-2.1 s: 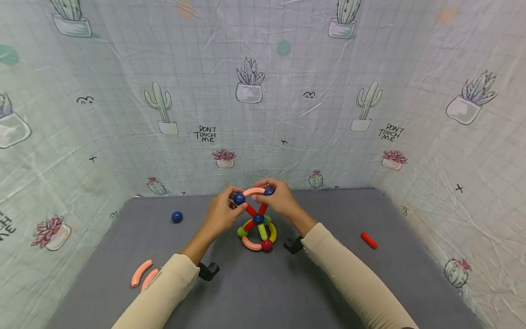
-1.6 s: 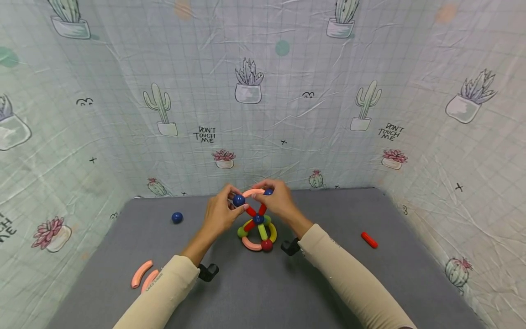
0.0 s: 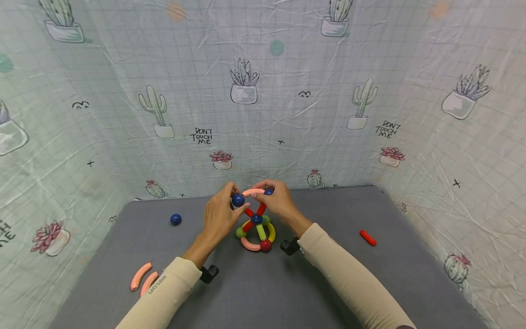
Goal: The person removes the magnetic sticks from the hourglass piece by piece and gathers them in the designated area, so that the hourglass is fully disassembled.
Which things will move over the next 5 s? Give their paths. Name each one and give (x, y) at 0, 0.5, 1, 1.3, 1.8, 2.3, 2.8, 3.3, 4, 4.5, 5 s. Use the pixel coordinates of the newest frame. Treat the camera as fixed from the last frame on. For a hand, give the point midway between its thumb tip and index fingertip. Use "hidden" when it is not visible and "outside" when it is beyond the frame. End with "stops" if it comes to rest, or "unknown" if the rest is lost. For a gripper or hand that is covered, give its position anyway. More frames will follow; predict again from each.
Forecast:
dark blue magnetic ball: (238, 199) (220, 194) (184, 202) (167, 210) (161, 217) (162, 221) stops
pink curved magnetic stick: (253, 191) (254, 191) (254, 191) (255, 192) (254, 192) (254, 193) (254, 193) (252, 194) (251, 193) (249, 193) (230, 194)
left hand: (241, 200) (225, 193) (185, 201) (169, 208) (160, 218) (160, 219) (195, 200) (238, 202) (248, 196) (246, 193) (228, 194)

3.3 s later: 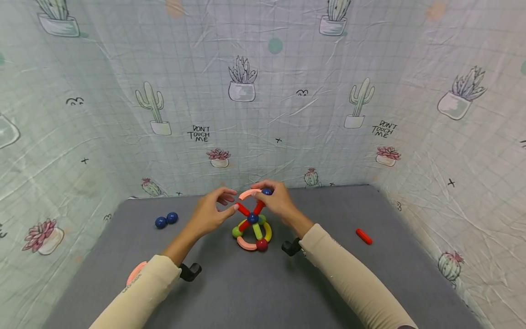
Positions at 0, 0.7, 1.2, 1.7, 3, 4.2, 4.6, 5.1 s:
pink curved magnetic stick: (250, 192) (249, 191) (247, 191) (227, 192) (169, 256) (155, 282) (153, 288) (153, 288)
left hand: (236, 200) (246, 194) (244, 192) (225, 192) (168, 251) (162, 276) (179, 260) (218, 219)

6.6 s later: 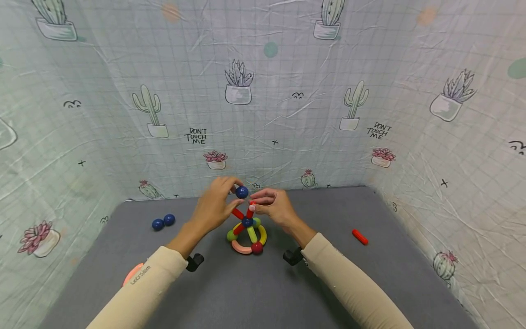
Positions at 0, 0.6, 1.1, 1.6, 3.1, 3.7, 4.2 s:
dark blue magnetic ball: (242, 192) (198, 198) (190, 211) (190, 215) stops
red magnetic stick: (251, 211) (251, 208) (251, 209) (251, 209) (252, 209) (266, 206) (315, 219)
left hand: (241, 195) (198, 200) (189, 212) (189, 216) (246, 217) stops
right hand: (249, 202) (247, 207) (247, 209) (246, 211) (246, 213) (262, 212) (314, 224)

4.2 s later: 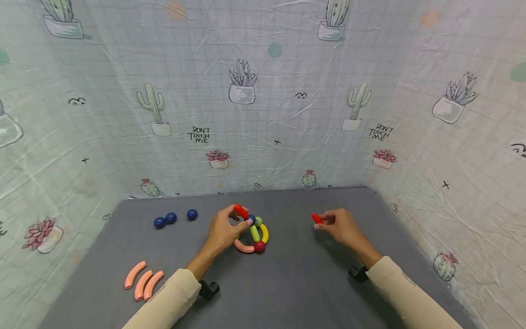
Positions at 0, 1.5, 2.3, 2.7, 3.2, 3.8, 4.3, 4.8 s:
red magnetic stick: (317, 218) (350, 243) stops
red magnetic stick: (242, 211) (241, 211) (240, 210) (246, 206) (261, 202) (316, 213) (349, 225) (350, 229)
right hand: (316, 224) (260, 217) (237, 213) (242, 210) (258, 206) (315, 217) (348, 230) (334, 223)

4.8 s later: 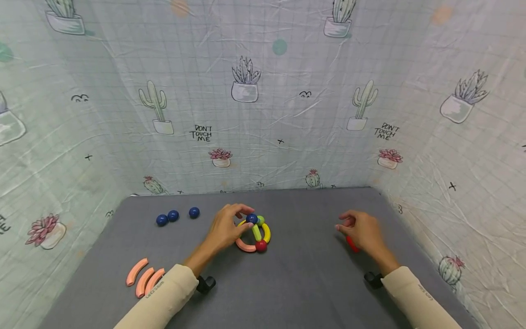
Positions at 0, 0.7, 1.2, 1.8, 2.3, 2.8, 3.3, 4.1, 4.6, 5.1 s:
dark blue magnetic ball: (251, 218) (253, 220) (252, 220) (249, 220) (247, 218) (246, 217) (241, 213) (192, 216) (182, 223) (186, 221)
left hand: (251, 219) (254, 223) (250, 221) (249, 222) (247, 220) (247, 219) (243, 214) (192, 216) (181, 224) (189, 218)
right hand: (337, 224) (265, 222) (250, 223) (248, 225) stops

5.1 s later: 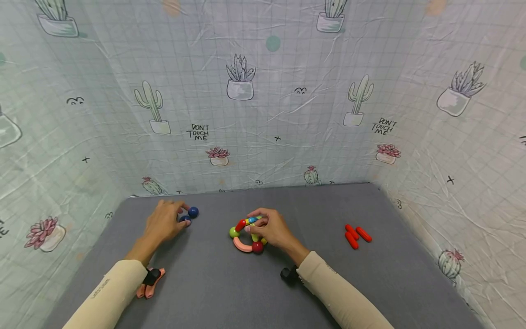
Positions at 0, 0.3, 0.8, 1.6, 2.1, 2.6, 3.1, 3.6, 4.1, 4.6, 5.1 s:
lime green magnetic stick: (255, 238) (255, 238) (253, 233) (253, 234) (252, 233) (280, 223) (323, 225) (337, 233) stops
left hand: (188, 216) (208, 219) (236, 230) (235, 232) (235, 233) (234, 233) (233, 238) (232, 243) stops
right hand: (244, 224) (244, 224) (246, 226) (250, 238) (251, 239) (278, 228) (321, 229) (337, 238) (289, 228) (249, 228) (245, 230)

